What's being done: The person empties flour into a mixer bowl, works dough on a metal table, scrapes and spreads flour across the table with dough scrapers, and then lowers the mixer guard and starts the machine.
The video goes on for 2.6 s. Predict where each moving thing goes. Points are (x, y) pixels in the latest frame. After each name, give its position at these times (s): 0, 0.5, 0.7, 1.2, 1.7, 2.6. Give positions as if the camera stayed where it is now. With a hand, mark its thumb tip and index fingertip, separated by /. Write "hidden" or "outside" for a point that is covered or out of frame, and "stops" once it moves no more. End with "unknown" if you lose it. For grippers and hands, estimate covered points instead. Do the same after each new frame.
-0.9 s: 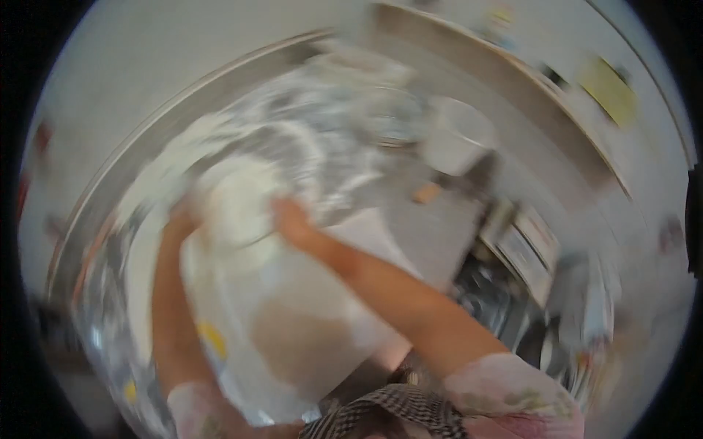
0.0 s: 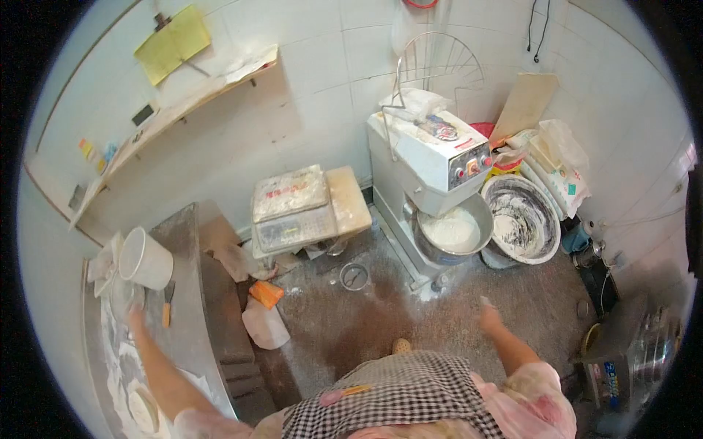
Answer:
wire mixer bowl guard: (436, 68) (437, 71) (436, 71) (455, 157) (477, 205) (496, 198)
left hand: (134, 303)/(134, 298) (396, 112)/(395, 110) (405, 109)/(408, 110) (441, 194)/(440, 195) (459, 166)/(452, 145) (466, 177)/(459, 154)
right hand: (468, 319)/(475, 301) (502, 389)/(504, 385) (490, 387)/(495, 380) (520, 164)/(509, 169) (488, 242)/(485, 245) (525, 312)/(524, 307)

